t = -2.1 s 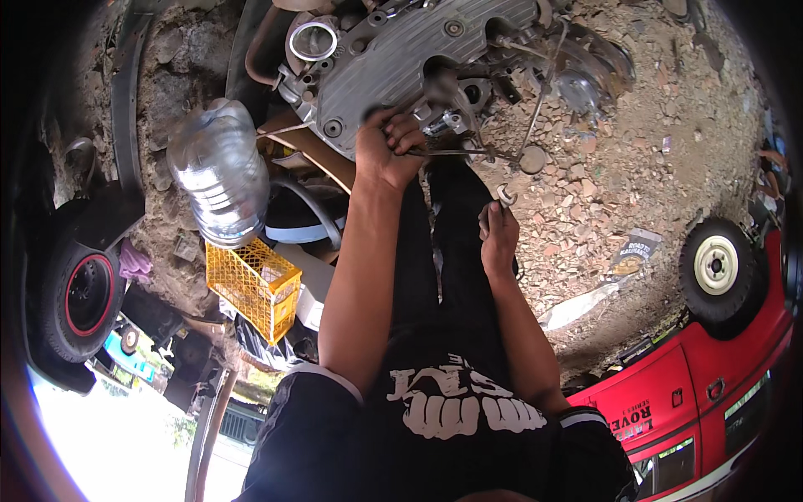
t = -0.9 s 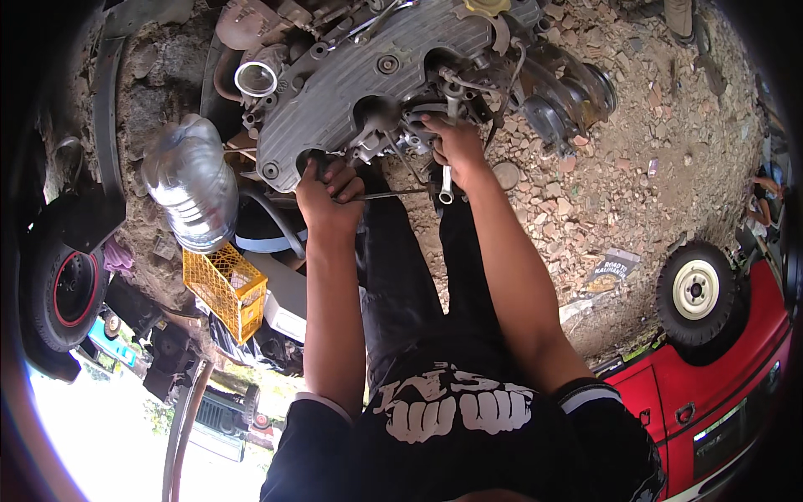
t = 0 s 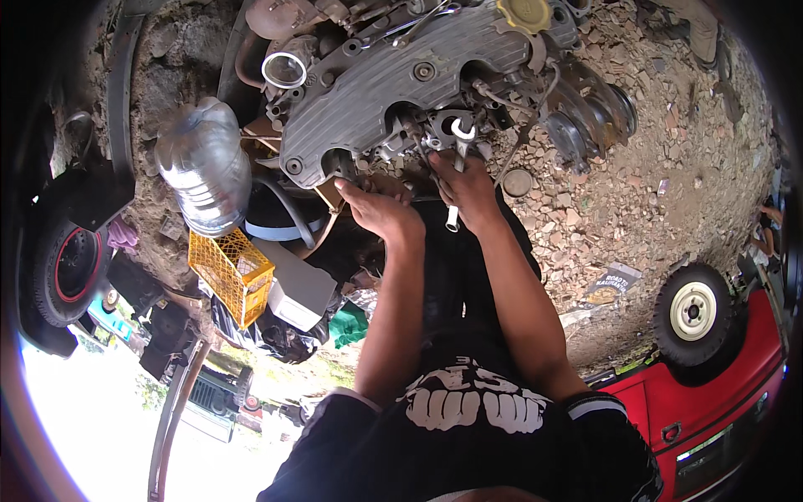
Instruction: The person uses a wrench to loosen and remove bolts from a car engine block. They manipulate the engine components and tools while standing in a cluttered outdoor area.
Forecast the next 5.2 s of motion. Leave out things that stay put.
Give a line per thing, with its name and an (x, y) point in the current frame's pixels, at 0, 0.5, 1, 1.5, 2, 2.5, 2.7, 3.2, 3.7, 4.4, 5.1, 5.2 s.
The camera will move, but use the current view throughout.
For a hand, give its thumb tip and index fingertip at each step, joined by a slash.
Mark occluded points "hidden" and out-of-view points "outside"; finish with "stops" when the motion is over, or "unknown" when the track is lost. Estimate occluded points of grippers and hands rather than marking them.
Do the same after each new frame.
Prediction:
silver combination wrench: (458, 173) (460, 177) (464, 140) (460, 135) (461, 136) (474, 147) (479, 146) (486, 149) (464, 136) (455, 132) (453, 124) (451, 124)
left hand: (333, 182)/(369, 181) (329, 178)/(372, 172) (338, 161)/(377, 160) (334, 170)/(368, 173) (334, 171)/(369, 172) (337, 179)/(377, 180) (333, 176)/(373, 177) (334, 175)/(383, 168) stops
right hand: (430, 156)/(433, 166) (439, 153)/(438, 164) (439, 106)/(437, 108) (428, 123)/(434, 121) (421, 120)/(428, 120) (440, 129)/(450, 137) (449, 130)/(451, 131) (454, 131)/(454, 119) (430, 123)/(441, 124) (421, 118)/(423, 118) (418, 122)/(430, 114) (418, 123)/(430, 115)

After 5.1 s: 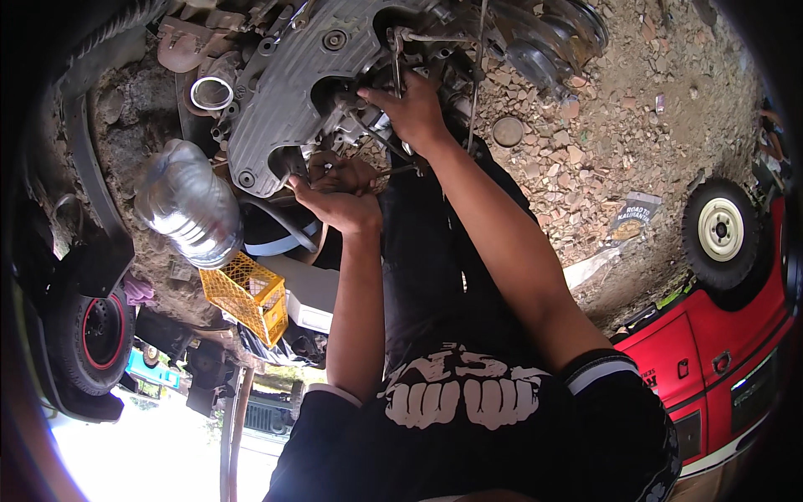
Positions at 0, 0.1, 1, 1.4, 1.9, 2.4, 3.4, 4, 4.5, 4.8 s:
silver combination wrench: (400, 85) (398, 87) (410, 89) (406, 85) (412, 82) (405, 79) (413, 78) (449, 55) (442, 58) (436, 66)
right hand: (361, 96)/(373, 83) (362, 97)/(374, 85) (367, 90)/(382, 84) (363, 92)/(385, 81) (363, 89)/(387, 70) (362, 88)/(383, 72) (371, 91)/(387, 75) (418, 30)/(420, 35) (422, 28)/(428, 27) (404, 40)/(417, 29)

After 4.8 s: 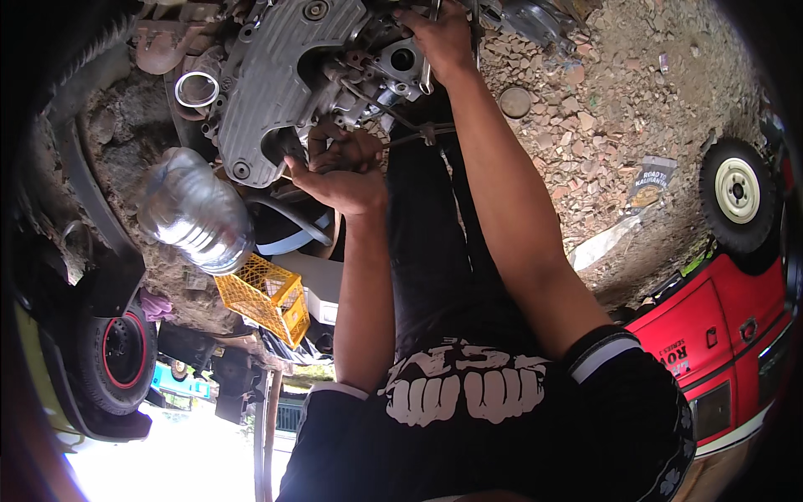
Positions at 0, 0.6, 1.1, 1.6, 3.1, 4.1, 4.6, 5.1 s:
silver combination wrench: (432, 31) (431, 37) (430, 41) (411, 52) stops
left hand: (282, 159)/(339, 134) (282, 151)/(342, 126) (255, 171)/(245, 149) (319, 1)/(320, 1) (325, 15)/(327, 15) stops
right hand: (393, 8)/outside (382, 2)/outside (402, 1)/outside (408, 2)/(410, 7) (402, 18)/(404, 21) (403, 5)/(416, 2) (409, 15)/(413, 10) (400, 11)/(412, 7)

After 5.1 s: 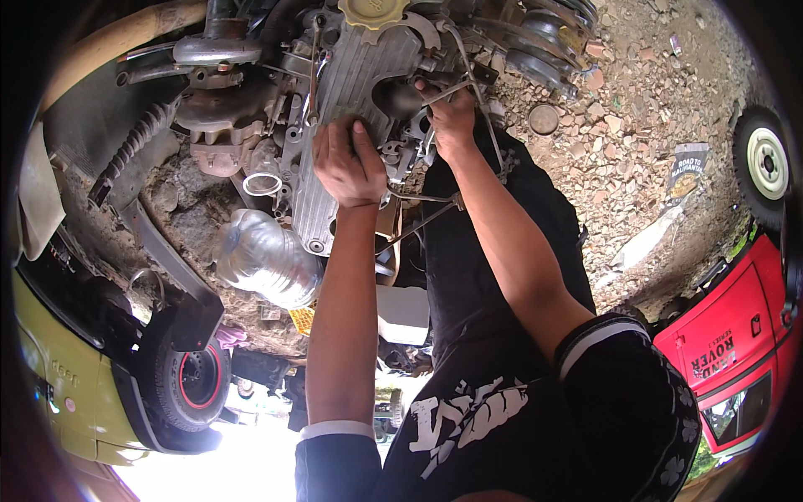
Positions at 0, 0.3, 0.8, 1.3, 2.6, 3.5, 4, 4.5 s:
silver combination wrench: (437, 123) (444, 124) (484, 163) (516, 49) (471, 47) (463, 50) (463, 47) (456, 39)
left hand: (356, 124)/(357, 120) (356, 122)/(356, 118) (351, 125)/(351, 122) (348, 128)/(346, 125) (352, 129)/(350, 129) (346, 132)/(346, 134) stops
right hand: (417, 87)/(427, 77) (421, 91)/(436, 86) (472, 149)/(460, 170) (482, 21)/(491, 39) (438, 36)/(441, 31) (433, 41)/(432, 38) stops

